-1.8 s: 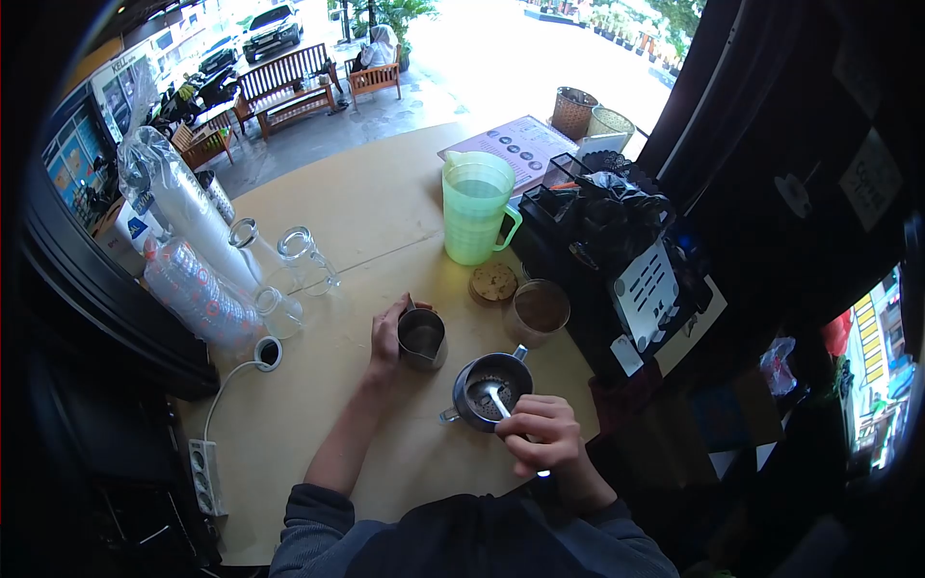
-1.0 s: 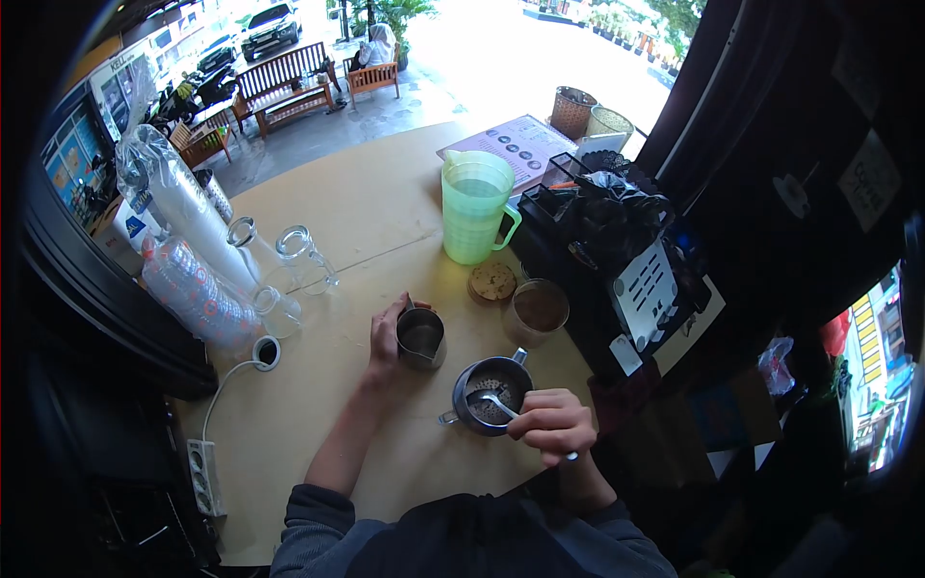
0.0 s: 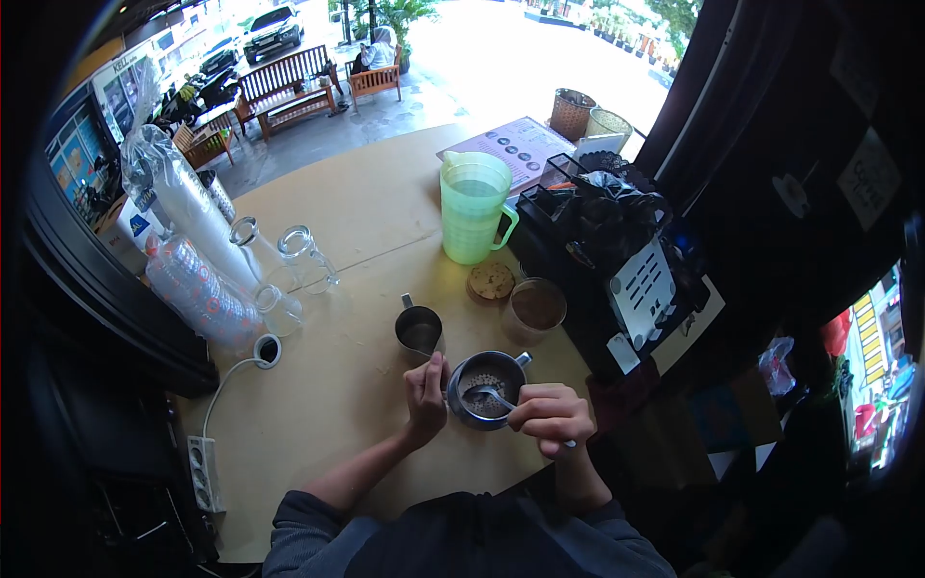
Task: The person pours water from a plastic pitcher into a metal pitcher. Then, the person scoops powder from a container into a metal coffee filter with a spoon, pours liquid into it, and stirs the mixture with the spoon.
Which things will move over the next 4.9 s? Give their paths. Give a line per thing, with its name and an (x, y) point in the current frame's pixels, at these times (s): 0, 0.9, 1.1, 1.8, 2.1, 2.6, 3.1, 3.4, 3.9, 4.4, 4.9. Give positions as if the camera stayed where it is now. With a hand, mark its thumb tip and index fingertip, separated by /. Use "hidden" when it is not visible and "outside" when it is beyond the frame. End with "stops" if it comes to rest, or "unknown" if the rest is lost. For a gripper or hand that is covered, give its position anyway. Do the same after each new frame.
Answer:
metal spoon: (509, 405) (515, 394) (497, 399) (512, 385) (512, 386) (515, 408) (508, 402) (520, 403) (519, 408) (530, 404) (526, 394)
left hand: (430, 354)/(442, 384) (446, 354)/(449, 383) (446, 353)/(449, 382) (460, 352)/(453, 380) (458, 353)/(454, 383) (453, 367)/(456, 394) (454, 368)/(455, 394) (454, 368)/(455, 395) (454, 370)/(457, 396) (452, 370)/(459, 396) (464, 373)/(473, 378)
right hand: (533, 461)/(526, 429) (540, 442)/(530, 412) (541, 446)/(516, 418) (580, 374)/(540, 389) (515, 439)/(524, 413) (535, 460)/(532, 430) (539, 461)/(523, 432) (504, 465)/(521, 438) (578, 436)/(537, 428) (521, 466)/(531, 440) (578, 438)/(545, 424)

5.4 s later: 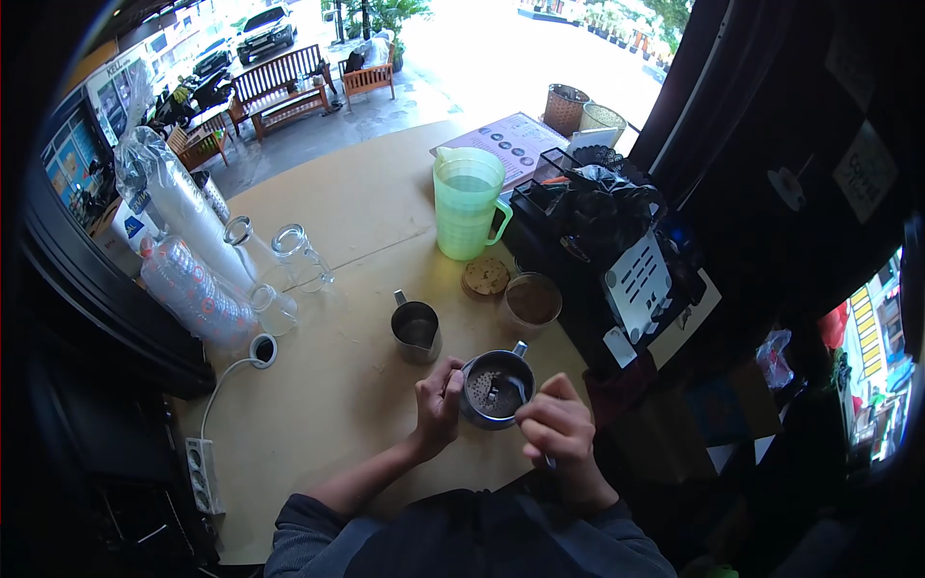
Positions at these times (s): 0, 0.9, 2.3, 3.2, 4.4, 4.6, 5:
metal spoon: (523, 399) (555, 381) (535, 316) (571, 318) (530, 375) (530, 378) (540, 372)
left hand: (458, 371)/(466, 375) (447, 373)/(457, 377) (384, 348)/(386, 351) (381, 348)/(384, 351) (503, 425)/(486, 359) (504, 426)/(487, 360) (409, 364)/(370, 325)
right hand: (514, 460)/(527, 430) (638, 419)/(586, 406) (549, 313)/(539, 320) (644, 305)/(618, 314) (609, 374)/(554, 384) (612, 373)/(560, 381) (627, 379)/(571, 381)

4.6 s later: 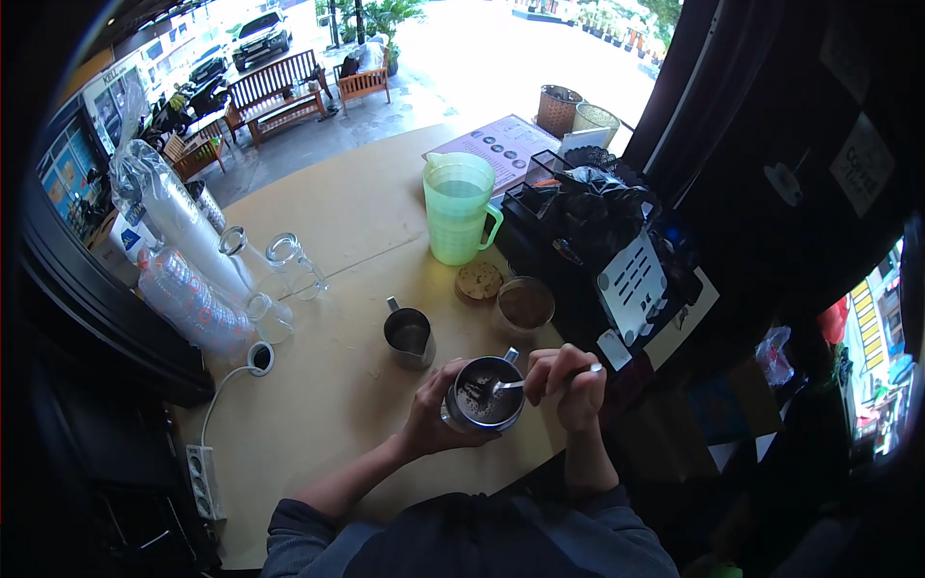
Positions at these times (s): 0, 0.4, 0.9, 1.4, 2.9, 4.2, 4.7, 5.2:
left hand: (496, 431)/(477, 366) (400, 371)/(363, 332) (433, 362)/(400, 324) (447, 353)/(411, 305) (436, 358)/(407, 323) (474, 427)/(491, 362) (503, 417)/(480, 357) (515, 416)/(466, 360)
right hand: (600, 380)/(549, 387) (616, 385)/(560, 386) (618, 387)/(565, 386) (615, 385)/(562, 384) (575, 411)/(538, 404) (590, 377)/(544, 388) (500, 455)/(522, 428) (500, 436)/(513, 407)

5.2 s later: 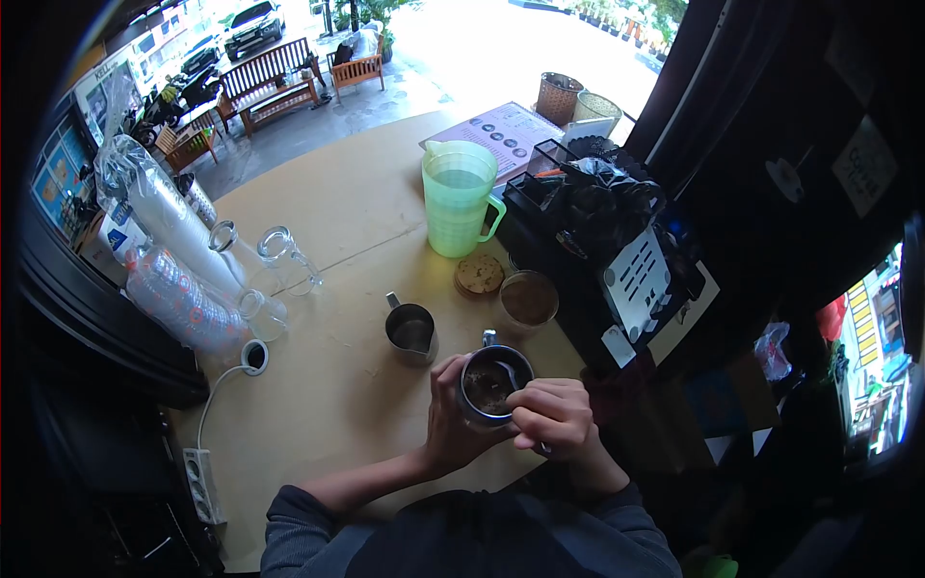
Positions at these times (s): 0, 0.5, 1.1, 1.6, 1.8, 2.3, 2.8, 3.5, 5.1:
metal spoon: (515, 387) (541, 381) (546, 387) (547, 391) (549, 390) (528, 389) (518, 384) (537, 373) (526, 392)
small metal pitcher: (410, 332) (410, 332) (413, 334) (450, 329) (457, 329) (469, 332) (472, 331) (474, 331) (412, 346)
left hand: (521, 418)/(471, 361) (389, 280)/(399, 282) (400, 286)/(386, 310) (433, 262)/(413, 293) (437, 258)/(415, 294) (447, 259)/(419, 297) (452, 258)/(421, 298) (458, 258)/(428, 300) (394, 295)/(374, 320)
right hand: (510, 445)/(522, 413) (608, 423)/(568, 399) (621, 424)/(578, 402) (623, 425)/(578, 406) (626, 427)/(580, 404) (575, 431)/(545, 407) (597, 403)/(549, 399) (628, 396)/(570, 388) (602, 413)/(553, 404)

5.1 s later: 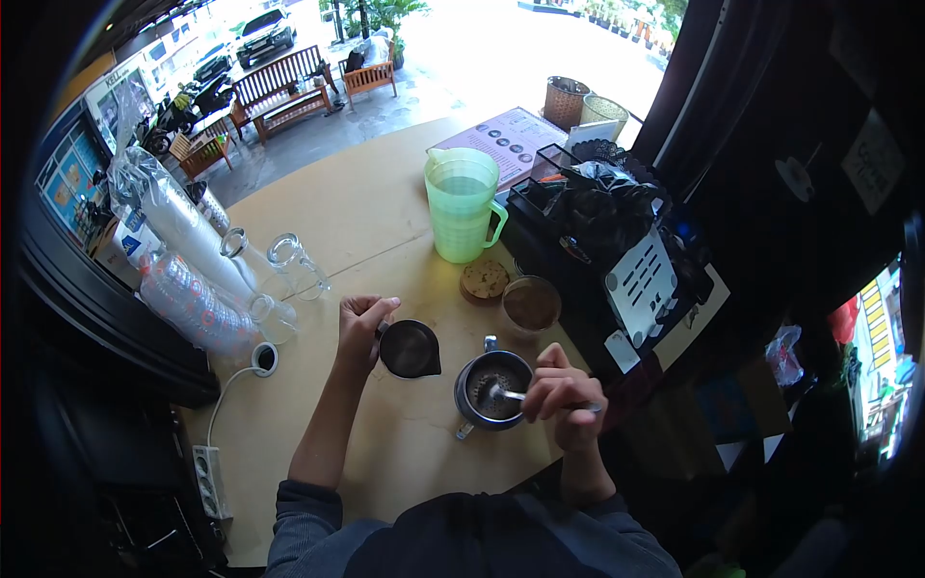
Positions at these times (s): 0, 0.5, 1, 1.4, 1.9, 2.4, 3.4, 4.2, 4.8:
small metal pitcher: (409, 350) (415, 354) (446, 350) (473, 338) (443, 344) (449, 345) (418, 354) (419, 361) (420, 362)
left hand: (396, 300)/(376, 324) (401, 301)/(377, 328) (434, 281)/(402, 320) (465, 267)/(437, 310) (429, 276)/(393, 315) (433, 277)/(394, 316) (404, 308)/(384, 331) (408, 323)/(402, 340) (408, 322)/(401, 342)
right hand: (590, 419)/(546, 408) (581, 430)/(543, 406) (596, 437)/(555, 410) (595, 438)/(555, 412) (570, 448)/(540, 422) (580, 433)/(539, 413) (562, 439)/(541, 414) (549, 441)/(536, 417) (541, 446)/(532, 418)

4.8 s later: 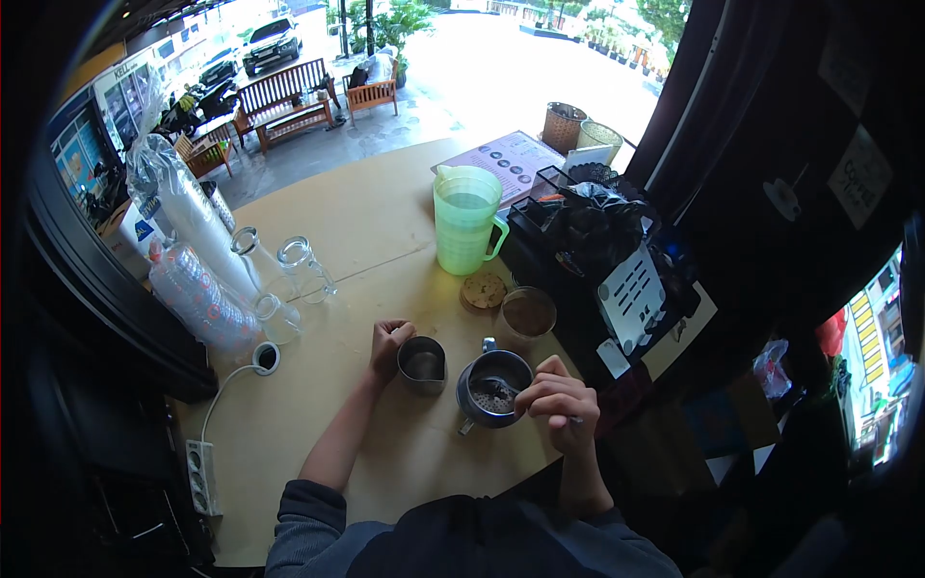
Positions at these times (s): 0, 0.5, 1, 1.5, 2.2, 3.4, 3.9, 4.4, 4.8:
metal spoon: (515, 393) (522, 384) (526, 376) (534, 381) (570, 414) (544, 299) (542, 297) (540, 296) (556, 317)
right hand: (544, 427)/(534, 407) (564, 411)/(543, 398) (565, 405)/(547, 394) (575, 430)/(546, 406) (640, 461)/(602, 436) (564, 273)/(554, 288) unknown

